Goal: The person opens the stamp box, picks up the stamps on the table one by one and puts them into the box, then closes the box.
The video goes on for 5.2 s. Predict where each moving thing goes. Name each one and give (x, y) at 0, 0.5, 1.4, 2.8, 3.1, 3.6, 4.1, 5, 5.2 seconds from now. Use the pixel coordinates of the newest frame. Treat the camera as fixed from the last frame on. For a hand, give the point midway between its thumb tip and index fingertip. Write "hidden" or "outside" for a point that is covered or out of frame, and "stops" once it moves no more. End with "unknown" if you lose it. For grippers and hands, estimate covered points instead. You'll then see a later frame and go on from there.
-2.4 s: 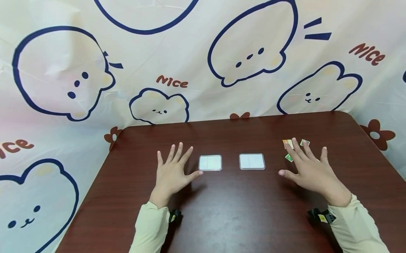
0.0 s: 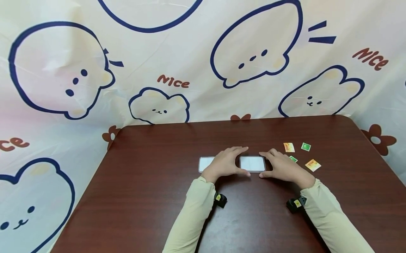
clear plastic box lid: (252, 164) (252, 164) (253, 163) (258, 178) (257, 189) (259, 196) stops
left hand: (246, 161) (245, 163) (242, 163) (243, 164) (242, 163) (242, 163) (242, 163) (220, 156) (210, 158)
right hand: (255, 164) (254, 164) (255, 165) (261, 178) (260, 189) (261, 196) (259, 196) (249, 171) (238, 167)

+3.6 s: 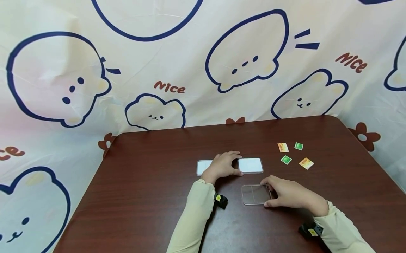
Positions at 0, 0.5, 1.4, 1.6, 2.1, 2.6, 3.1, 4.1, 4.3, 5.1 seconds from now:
clear plastic box lid: (207, 167) (207, 167) (207, 167) (207, 167) (207, 167) (207, 167) (207, 167) (208, 168) (208, 168) (208, 183)
left hand: (239, 164) (239, 164) (218, 158) (208, 160) (198, 166) (197, 168) stops
right hand: (258, 195) (257, 195) (246, 171) (235, 167) (218, 166) (213, 167) (212, 167) (210, 168) (210, 167) (212, 181)

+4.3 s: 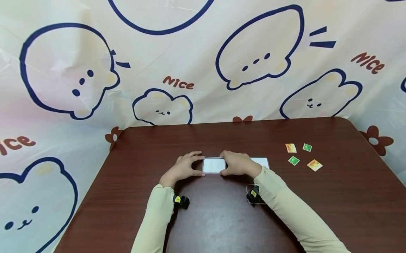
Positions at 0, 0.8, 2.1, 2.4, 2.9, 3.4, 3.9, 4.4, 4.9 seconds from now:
clear plastic box lid: (214, 166) (215, 181) (214, 197) stops
right hand: (216, 165) (218, 179) (217, 198) (217, 197) (233, 184) (271, 167) (303, 159) (313, 164) (312, 166)

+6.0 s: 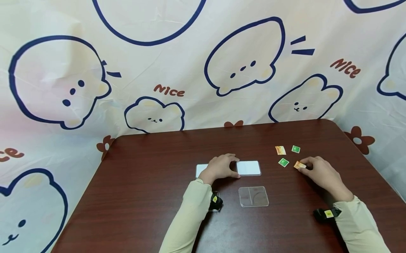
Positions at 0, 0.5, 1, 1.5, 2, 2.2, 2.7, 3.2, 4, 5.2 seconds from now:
orange and yellow stamp: (300, 166) (279, 162) (258, 165) (248, 166) (245, 167) stops
orange and yellow stamp: (280, 150) (280, 150) (280, 150) (280, 150) (280, 150) (280, 150) (280, 150) (280, 150) (280, 151) (268, 156)
right hand: (295, 167) (273, 163) (253, 165) (243, 166) (240, 167) (241, 165) (263, 152) (274, 149) (275, 151) (262, 157)

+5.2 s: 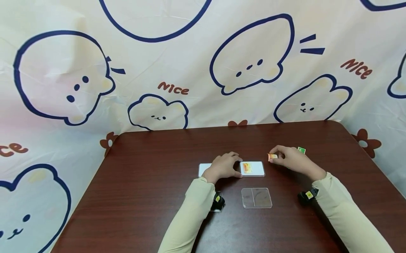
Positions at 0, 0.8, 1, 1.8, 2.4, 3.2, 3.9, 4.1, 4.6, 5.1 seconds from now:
orange and yellow stamp: (273, 157) (260, 166) (259, 167) stops
right hand: (266, 158) (254, 167) (252, 167) (252, 168) (258, 168) (281, 164) (284, 165) (283, 164) (283, 166) (280, 167)

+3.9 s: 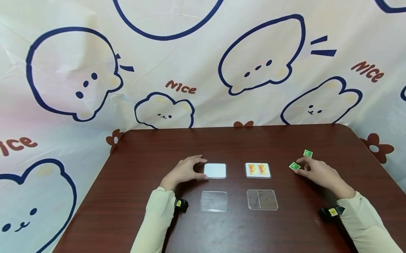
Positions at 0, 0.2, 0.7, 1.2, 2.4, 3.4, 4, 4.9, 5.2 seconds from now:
green stamp: (294, 167) (295, 167) (294, 167) (292, 168) (245, 157) (214, 167) stops
right hand: (291, 167) (290, 166) (289, 168) (287, 169) (240, 159) (208, 168) (206, 169) (224, 160) (240, 155)

